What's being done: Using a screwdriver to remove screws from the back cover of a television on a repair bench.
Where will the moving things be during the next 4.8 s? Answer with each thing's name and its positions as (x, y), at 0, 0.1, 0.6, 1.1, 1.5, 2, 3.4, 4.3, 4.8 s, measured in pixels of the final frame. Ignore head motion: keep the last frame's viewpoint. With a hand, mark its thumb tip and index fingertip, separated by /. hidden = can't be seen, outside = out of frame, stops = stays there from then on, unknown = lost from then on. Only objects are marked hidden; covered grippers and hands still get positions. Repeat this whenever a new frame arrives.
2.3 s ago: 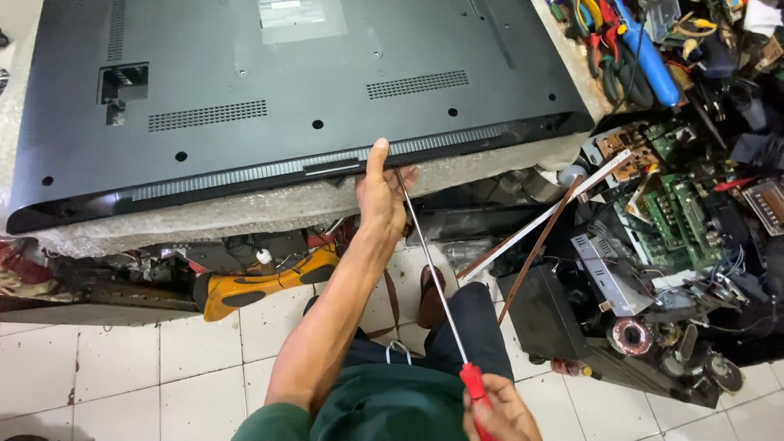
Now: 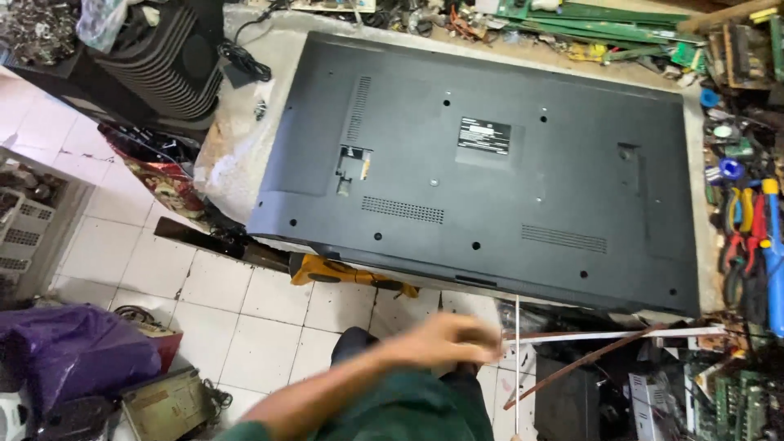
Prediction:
long red-handled screwdriver: hidden hidden hidden hidden (532, 414) (571, 439) outside (582, 427) (579, 422)
small black screw: hidden hidden hidden (226, 113) (488, 313) (550, 317) (573, 309) hidden hidden
left hand: (484, 337)/(481, 317) (380, 265)/(380, 259) (257, 126)/(257, 119) (242, 111)/(239, 108) (480, 310)/(483, 309) (548, 318)/(546, 313) (571, 307)/(576, 305) (563, 296)/(568, 292) (562, 293)/(568, 294)

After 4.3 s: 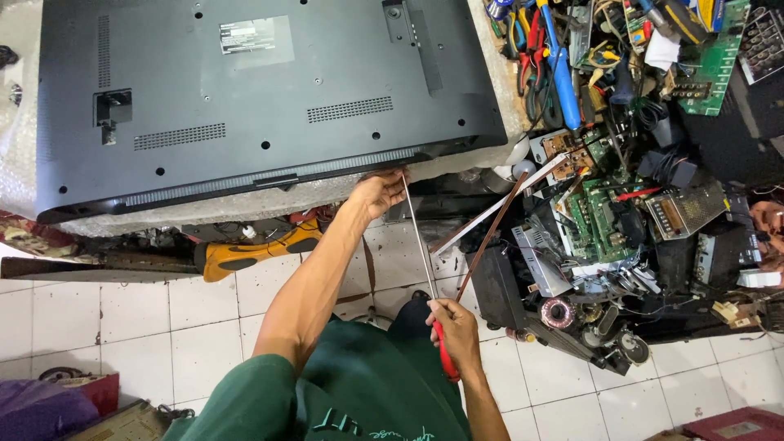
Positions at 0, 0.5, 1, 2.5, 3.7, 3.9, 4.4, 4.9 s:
left hand: (401, 174)/(405, 169) (397, 171)/(402, 170) (398, 169)/(405, 170) (398, 167)/(401, 171) (398, 168)/(403, 169) (399, 165)/(402, 167) (394, 152)/(397, 164) (395, 149)/(399, 158)
right hand: (432, 304)/(426, 311) (433, 304)/(427, 309) (434, 307)/(427, 313) (430, 304)/(424, 307) (427, 299)/(421, 303) (426, 298)/(420, 303) (423, 293)/(422, 298) (428, 278)/(423, 286)

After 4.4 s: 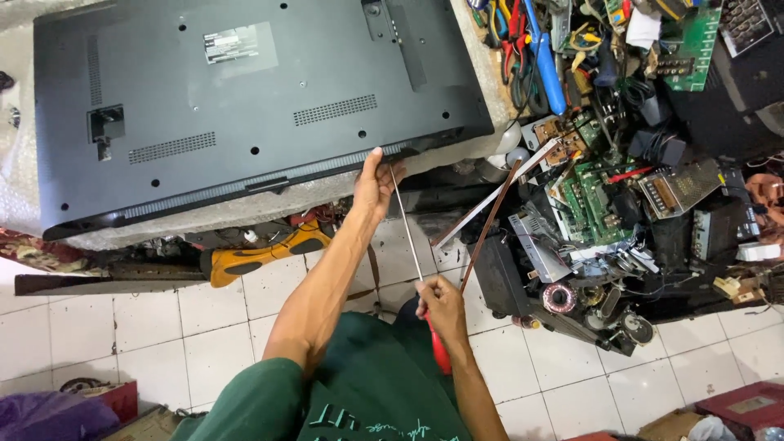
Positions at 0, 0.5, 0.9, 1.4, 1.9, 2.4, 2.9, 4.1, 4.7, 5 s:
long red-handled screwdriver: (418, 268) (419, 260) (420, 261) (417, 257) (418, 248) (410, 235) (417, 236) (428, 266) stops
left hand: (382, 149)/(386, 160) (382, 145)/(388, 154) (381, 146)/(385, 155) (382, 146)/(385, 156) (383, 147)/(389, 153) (381, 148)/(390, 155) (398, 171)/(405, 177) (384, 141)/(390, 148) stops
right hand: (419, 286)/(419, 290) (422, 271)/(418, 279) (423, 270)/(419, 278) (409, 262)/(418, 263) (419, 244)/(412, 259) (407, 230)/(408, 238) (411, 214)/(405, 229) (448, 314)/(443, 318) (448, 308)/(440, 316) (444, 311)/(436, 325)

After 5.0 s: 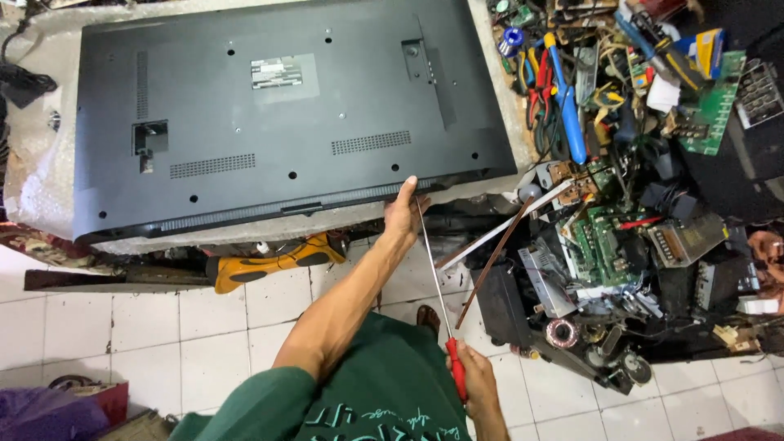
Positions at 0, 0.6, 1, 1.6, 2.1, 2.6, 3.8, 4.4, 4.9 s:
long red-handled screwdriver: (441, 300) (443, 307) (438, 295) (439, 298) (436, 293) (436, 287) hidden hidden (366, 327)
left hand: (413, 180)/(415, 183) (435, 202)/(417, 214) (463, 175)/(461, 131) (465, 178)/(461, 140) (404, 171)/(409, 178) (405, 170)/(406, 177) (67, 130)/(61, 131) (57, 135)/(54, 130) (184, 111)/(180, 110)
right hand: (457, 344)/(447, 357) (450, 352)/(460, 336) (453, 347)/(458, 336) (448, 320)/(445, 336) (438, 313)/(437, 329) (441, 307)/(441, 327) unknown

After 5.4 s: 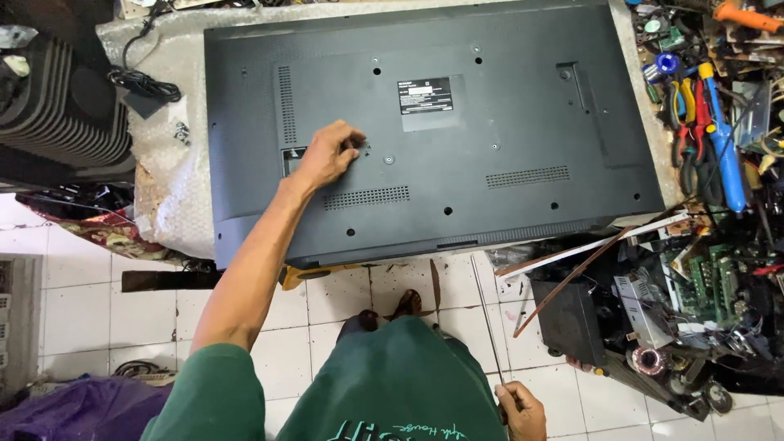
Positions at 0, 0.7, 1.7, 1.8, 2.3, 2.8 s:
long red-handled screwdriver: (495, 355) (459, 325) (390, 403) (399, 392) (413, 359) (415, 356)
small black screw: (366, 145) (357, 141) (369, 285) (382, 272) hidden hidden
left hand: (355, 152)/(363, 142) (354, 138)/(355, 139) (369, 282)/(370, 282) (382, 270)/(384, 272) (404, 248)/(403, 243) (404, 248)/(403, 244)
right hand: (498, 386)/(501, 405) (470, 370)/(461, 368) (396, 430)/(387, 432) (400, 420)/(391, 422) (414, 379)/(407, 378) (416, 375)/(409, 375)

